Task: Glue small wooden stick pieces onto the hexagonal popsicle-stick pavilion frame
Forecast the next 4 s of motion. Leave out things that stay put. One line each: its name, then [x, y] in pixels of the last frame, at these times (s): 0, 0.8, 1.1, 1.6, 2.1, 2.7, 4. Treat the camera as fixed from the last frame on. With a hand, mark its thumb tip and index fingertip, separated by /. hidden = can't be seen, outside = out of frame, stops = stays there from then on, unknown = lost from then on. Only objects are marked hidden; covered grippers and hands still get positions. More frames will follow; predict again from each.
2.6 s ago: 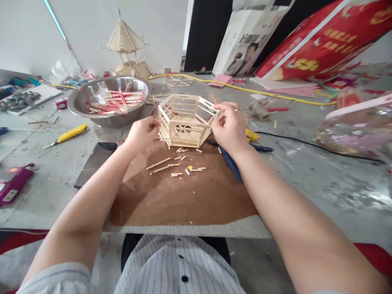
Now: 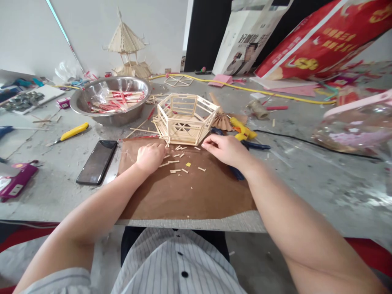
small wooden stick piece: hidden hidden hidden [207, 123] [199, 121] [202, 121] hidden
left hand: [166, 150]/[161, 152] [168, 150]/[163, 152] [167, 150]/[163, 152] [172, 155]/[169, 156] [167, 154]/[165, 155] [159, 151]/[157, 153] [165, 153]/[164, 156]
right hand: [204, 145]/[204, 147] [209, 142]/[209, 144] [208, 145]/[209, 145] [206, 133]/[206, 121] [198, 125]/[199, 124] [204, 129]/[204, 121] unknown

